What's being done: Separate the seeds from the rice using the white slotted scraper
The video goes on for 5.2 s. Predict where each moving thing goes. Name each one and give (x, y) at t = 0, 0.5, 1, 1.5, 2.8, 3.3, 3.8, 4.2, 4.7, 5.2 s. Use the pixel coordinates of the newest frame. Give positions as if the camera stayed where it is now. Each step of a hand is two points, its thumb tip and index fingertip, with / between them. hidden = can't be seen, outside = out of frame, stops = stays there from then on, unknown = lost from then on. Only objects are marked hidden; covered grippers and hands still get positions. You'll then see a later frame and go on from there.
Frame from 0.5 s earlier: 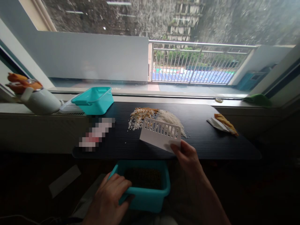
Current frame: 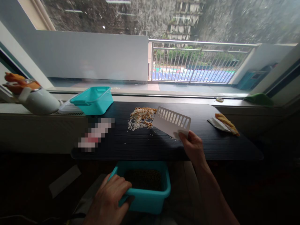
white slotted scraper: (172, 122) (166, 122) (161, 129) (148, 145) (173, 122) (174, 122) (163, 131) (154, 145) (169, 123) (168, 119)
teal plastic bin with dark seeds: (141, 186) (139, 186) (137, 184) (134, 184) (141, 184) (139, 184) (135, 185) (132, 184) (136, 184) (137, 184)
left hand: (127, 192)/(131, 192) (124, 192)/(130, 191) (121, 191)/(127, 190) (119, 190)/(125, 188) (126, 189)/(131, 189) (124, 189)/(130, 188) (120, 190)/(126, 189) (118, 191)/(123, 188) (121, 189)/(126, 188) (121, 189)/(127, 187)
right hand: (179, 132)/(178, 131) (175, 130)/(173, 129) (172, 138)/(170, 136) (163, 151)/(159, 150) (179, 133)/(178, 131) (180, 131)/(179, 131) (172, 142)/(170, 139) (167, 155)/(164, 152) (176, 134)/(175, 132) (176, 128)/(174, 127)

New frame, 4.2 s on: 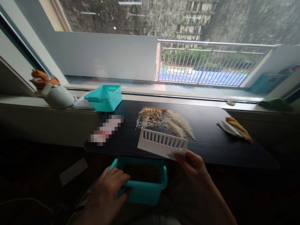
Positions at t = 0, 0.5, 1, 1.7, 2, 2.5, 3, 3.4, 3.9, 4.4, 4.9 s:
white slotted scraper: (162, 144) (177, 124) (177, 120) (176, 132) (177, 137) (179, 125) (174, 123) (173, 131) (174, 130) (160, 142) (135, 151)
teal plastic bin with dark seeds: (139, 180) (143, 180) (143, 180) (142, 179) (142, 179) (143, 180) (143, 180) (142, 179) (141, 179) (136, 180) (123, 179)
left hand: (125, 185)/(130, 183) (129, 184)/(134, 183) (129, 184)/(135, 182) (128, 183)/(134, 182) (130, 184)/(134, 182) (130, 183)/(135, 183) (129, 182)/(135, 182) (128, 183)/(133, 182) (128, 183)/(134, 182) (124, 184)/(128, 182) (110, 186)/(114, 183)
right hand: (175, 155)/(171, 152) (184, 135)/(183, 133) (184, 129)/(182, 128) (186, 143)/(184, 139) (187, 149)/(184, 145) (187, 137)/(185, 136) (182, 133)/(180, 132) (182, 142)/(179, 139) (183, 141)/(180, 138) (173, 152)/(169, 149) (151, 156)/(148, 161)

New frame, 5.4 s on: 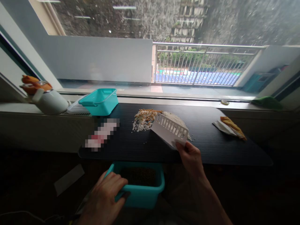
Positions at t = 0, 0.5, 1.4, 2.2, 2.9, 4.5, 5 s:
white slotted scraper: (170, 131) (171, 123) (167, 123) (168, 129) (168, 128) hidden hidden
left hand: (121, 189)/(128, 187) (126, 189)/(132, 187) (127, 189)/(133, 187) (126, 189)/(133, 188) (127, 189)/(133, 188) (119, 189)/(126, 186) (120, 185)/(127, 183)
right hand: (176, 143)/(175, 142) (178, 132)/(176, 132) (176, 132)/(174, 131) (178, 138)/(176, 136) (177, 137)/(175, 136) unknown

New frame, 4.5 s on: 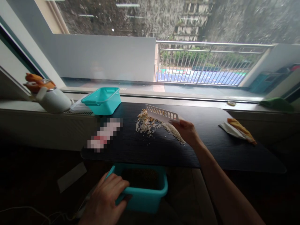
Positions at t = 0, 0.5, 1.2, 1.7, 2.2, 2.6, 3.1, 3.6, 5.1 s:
white slotted scraper: hidden hidden (147, 118) (149, 122) (137, 119) (143, 138) (151, 128) (153, 141) (172, 136)
teal plastic bin with dark seeds: (138, 187) (140, 184) (140, 183) (140, 184) (129, 183) (128, 185) (137, 182) (139, 183) (146, 187)
left hand: (122, 192)/(129, 189) (123, 188)/(130, 185) (123, 186)/(131, 185) (123, 187)/(131, 186) (114, 186)/(120, 184) (115, 188)/(120, 184) (122, 186)/(129, 183) (125, 185)/(130, 182) (133, 187)/(138, 186)

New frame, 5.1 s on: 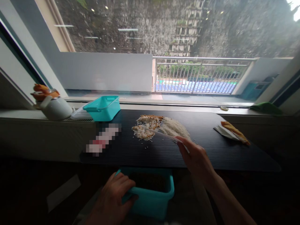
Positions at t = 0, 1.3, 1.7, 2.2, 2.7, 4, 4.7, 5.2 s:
white slotted scraper: (169, 137) (172, 136) (173, 139) (173, 152) (171, 136) (162, 141) (164, 135) (163, 130)
teal plastic bin with dark seeds: (144, 192) (144, 192) (143, 192) (144, 193) (142, 191) (133, 191) stops
left hand: (131, 194)/(136, 191) (130, 192)/(135, 190) (129, 193)/(134, 191) (129, 194)/(135, 192) (128, 193)/(133, 192) (118, 194)/(124, 193) stops
right hand: (179, 144)/(173, 139) (184, 145)/(182, 141) (185, 148)/(184, 143) (189, 156)/(186, 150) (183, 143)/(182, 137) (175, 148)/(173, 143) (175, 142)/(174, 138) (173, 136)/(172, 133)

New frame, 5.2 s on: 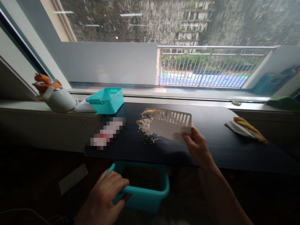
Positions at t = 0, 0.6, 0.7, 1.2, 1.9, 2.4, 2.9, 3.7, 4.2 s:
white slotted scraper: (170, 125) (165, 127) (162, 132) (161, 140) (179, 129) (181, 128) (178, 135) (188, 129) (179, 128)
teal plastic bin with dark seeds: (139, 186) (138, 186) (138, 186) (139, 185) (144, 187) (146, 187) (146, 187) (147, 187) (148, 187)
left hand: (125, 188)/(130, 187) (124, 189)/(129, 186) (123, 189)/(129, 187) (124, 188)/(130, 186) (129, 188)/(135, 187) (130, 187)/(136, 187) (130, 187)/(137, 187) (132, 187)/(138, 187) (133, 186)/(140, 186)
right hand: (181, 132)/(180, 128) (177, 135)/(175, 131) (175, 138)/(173, 134) (176, 150)/(174, 144) (191, 138)/(190, 132) (192, 138)/(191, 133) (192, 142)/(190, 137) (196, 140)/(196, 138) (190, 137)/(189, 132)

